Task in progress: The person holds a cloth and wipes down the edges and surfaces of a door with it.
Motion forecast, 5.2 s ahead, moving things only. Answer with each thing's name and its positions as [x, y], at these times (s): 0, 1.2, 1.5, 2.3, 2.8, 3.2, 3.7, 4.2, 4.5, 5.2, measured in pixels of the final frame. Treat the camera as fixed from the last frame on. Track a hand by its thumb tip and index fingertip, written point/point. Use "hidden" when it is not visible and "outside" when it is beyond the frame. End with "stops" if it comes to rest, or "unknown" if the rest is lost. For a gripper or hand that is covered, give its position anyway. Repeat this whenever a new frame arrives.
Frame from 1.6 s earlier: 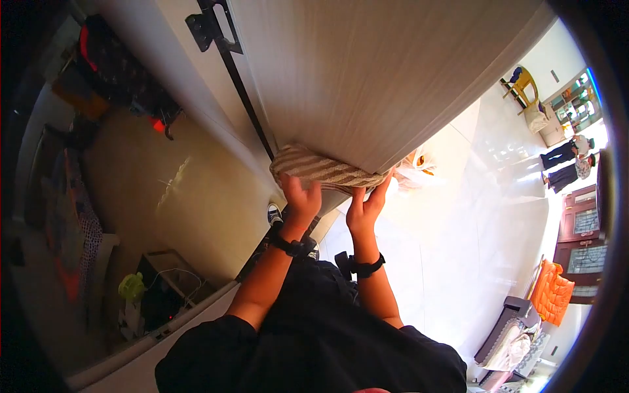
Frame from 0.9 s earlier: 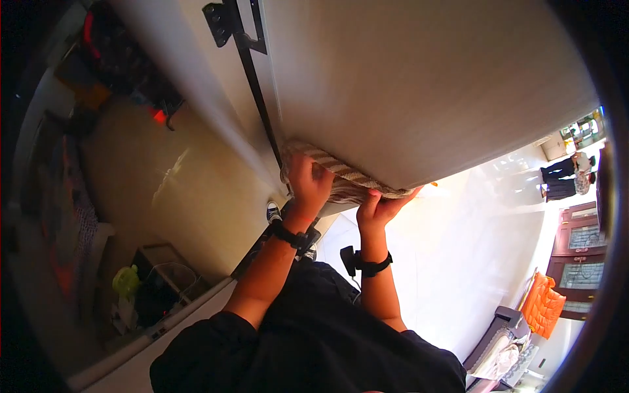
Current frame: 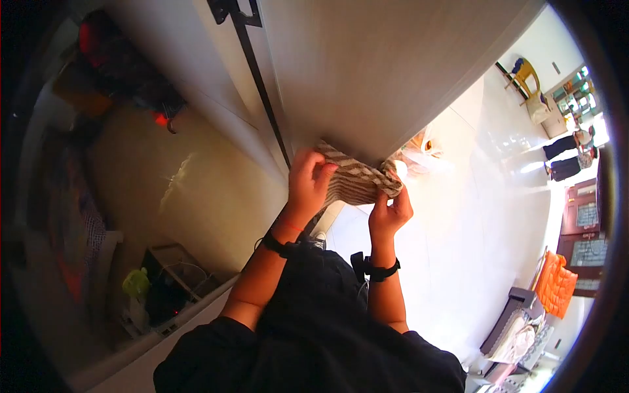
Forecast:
brown and beige striped cloth: [358, 179] [282, 174] [274, 171] [283, 162] [266, 173] [259, 159] [257, 181] [264, 183] [270, 176] [255, 176]
left hand: [334, 164]/[322, 163] [264, 217]/[262, 203] [258, 193]/[257, 171] [240, 155]/[239, 159] [228, 160]/[217, 166] [213, 154]/[199, 159] [229, 172]/[212, 175] [215, 194]/[211, 186] [219, 171]/[216, 168] [249, 177]/[258, 150]
right hand: [383, 186]/[391, 173] [287, 172]/[311, 153] [291, 165]/[305, 149] [342, 160]/[338, 154] [317, 167]/[324, 151] [326, 160]/[328, 150] [302, 182]/[312, 160] [330, 178]/[332, 175] [343, 168]/[347, 172] [260, 184]/[270, 179]

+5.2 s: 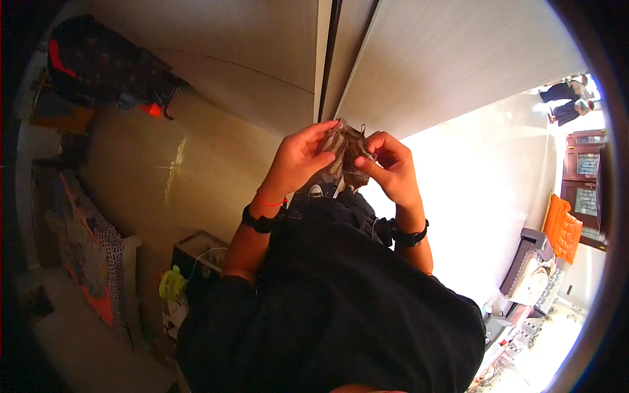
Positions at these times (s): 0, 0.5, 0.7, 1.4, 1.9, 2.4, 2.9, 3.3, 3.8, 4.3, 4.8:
brown and beige striped cloth: [345, 151] [340, 157] [339, 163] [333, 179] [361, 164] [407, 165] [434, 157] [433, 145] [459, 108] [510, 107] [494, 93]
left hand: [334, 154]/[338, 122] [342, 162]/[348, 135] [335, 166]/[346, 146] [305, 164]/[329, 157] [319, 145]/[330, 143] [408, 171]/[410, 141] [438, 155]/[439, 152] [421, 133]/[425, 123] [412, 99]/[408, 79] [478, 101]/[484, 80] [511, 132]/[514, 93]
right hand: [355, 161]/[367, 154] [353, 176]/[342, 167] [365, 170]/[360, 150] [363, 178]/[369, 166] [387, 165]/[398, 163] [414, 163]/[421, 154] [429, 165]/[433, 154] [447, 145]/[447, 143] [485, 119]/[499, 112] [532, 130]/[549, 134] [528, 131]/[522, 104]

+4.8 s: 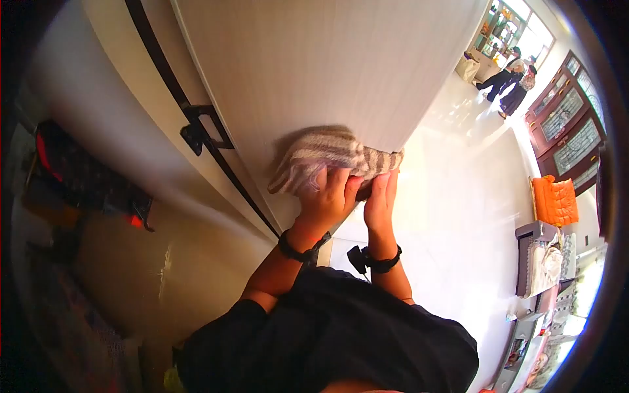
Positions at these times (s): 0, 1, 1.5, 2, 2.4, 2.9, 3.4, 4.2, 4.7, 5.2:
brown and beige striped cloth: [332, 157] [317, 168] [306, 153] [310, 175] [304, 186] [309, 216] [304, 210] [306, 211] [300, 203] [302, 206]
left hand: [362, 179]/[342, 148] [336, 184]/[326, 166] [331, 177]/[309, 148] [333, 189]/[319, 171] [320, 193]/[306, 182] [313, 217]/[295, 208] [318, 216]/[290, 207] [317, 217]/[293, 210] [321, 209]/[292, 202] [320, 212]/[293, 204]
right hand: [380, 168]/[381, 144] [341, 180]/[365, 154] [347, 156]/[380, 126] [344, 168]/[369, 143] [333, 186]/[348, 169] [323, 217]/[328, 205] [322, 209]/[325, 205] stops

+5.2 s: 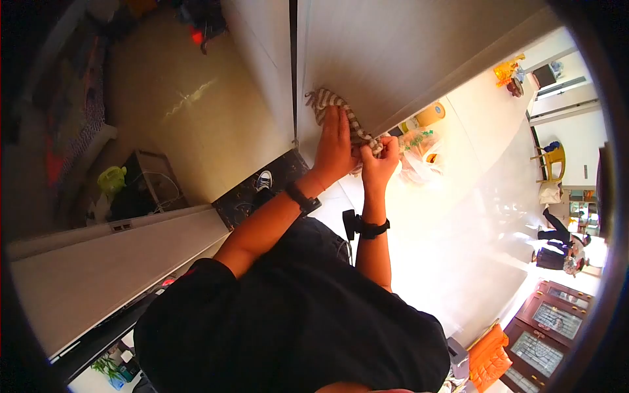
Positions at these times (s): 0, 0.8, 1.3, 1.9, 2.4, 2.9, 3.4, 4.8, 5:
brown and beige striped cloth: [349, 121] [361, 125] [362, 131] [366, 125] [364, 127] [372, 106] [365, 91] [387, 107] [384, 103]
left hand: [360, 146]/[342, 108] [363, 143]/[342, 98] [364, 140]/[338, 94] [364, 141]/[340, 94] [373, 141]/[335, 87] [362, 93]/[316, 39] [354, 82]/[319, 23] [363, 77]/[357, 42] [365, 80]/[356, 37]
right hand: [365, 147]/[377, 145] [379, 146]/[391, 137] [384, 148]/[392, 134] [373, 145]/[394, 129] [378, 146]/[403, 124] [394, 154]/[425, 130] [379, 131]/[427, 115] [413, 145]/[427, 140] [412, 144]/[424, 136]

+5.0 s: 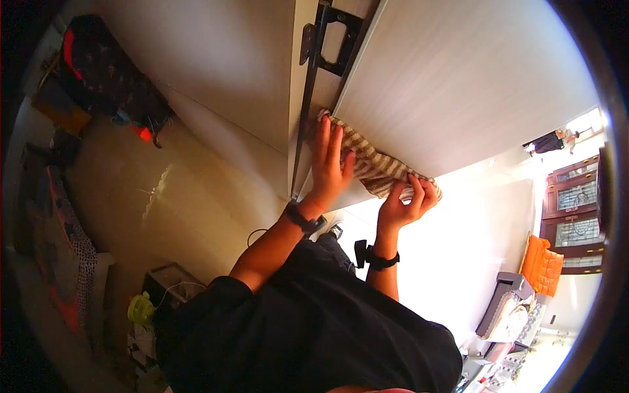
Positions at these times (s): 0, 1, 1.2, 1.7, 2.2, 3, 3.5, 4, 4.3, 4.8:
brown and beige striped cloth: [376, 166] [362, 161] [361, 158] [365, 162] [365, 169] [377, 195] [382, 181] [342, 191] [355, 185] [356, 184]
left hand: [355, 153]/[338, 125] [351, 156]/[340, 127] [351, 156]/[337, 127] [345, 156]/[330, 130] [363, 172]/[365, 157] [353, 202]/[351, 189] [353, 189]/[346, 177] [329, 189]/[325, 179] [334, 190]/[327, 179] [350, 192]/[340, 170]
right hand: [404, 181]/[411, 175] [386, 177]/[394, 184] [386, 177]/[393, 183] [399, 175]/[398, 180] [383, 178]/[384, 182] [393, 195]/[397, 201] [397, 179]/[403, 180] [358, 199]/[366, 198] [371, 182]/[378, 184] [370, 180]/[374, 178]

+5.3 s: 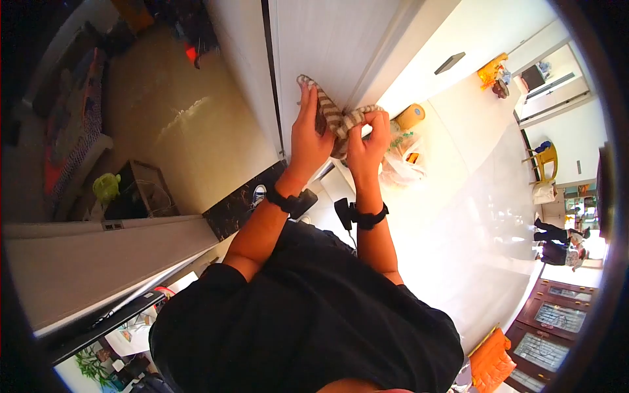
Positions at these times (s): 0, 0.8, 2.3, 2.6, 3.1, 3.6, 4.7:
brown and beige striped cloth: [338, 120] [315, 130] [299, 141] [302, 155] [249, 168] [153, 232] [62, 309]
left hand: [331, 126]/[313, 85] [326, 145]/[309, 116] [303, 147]/[287, 126] [301, 160]/[298, 147] [247, 200]/[237, 191] [155, 263]/[141, 251] [71, 319]/[61, 330]
right hand: [359, 125]/[365, 125] [334, 136]/[344, 129] [306, 157]/[303, 159] [305, 164]/[305, 163] [267, 157]/[266, 157] [164, 202]/[164, 203] [55, 296]/[52, 291]

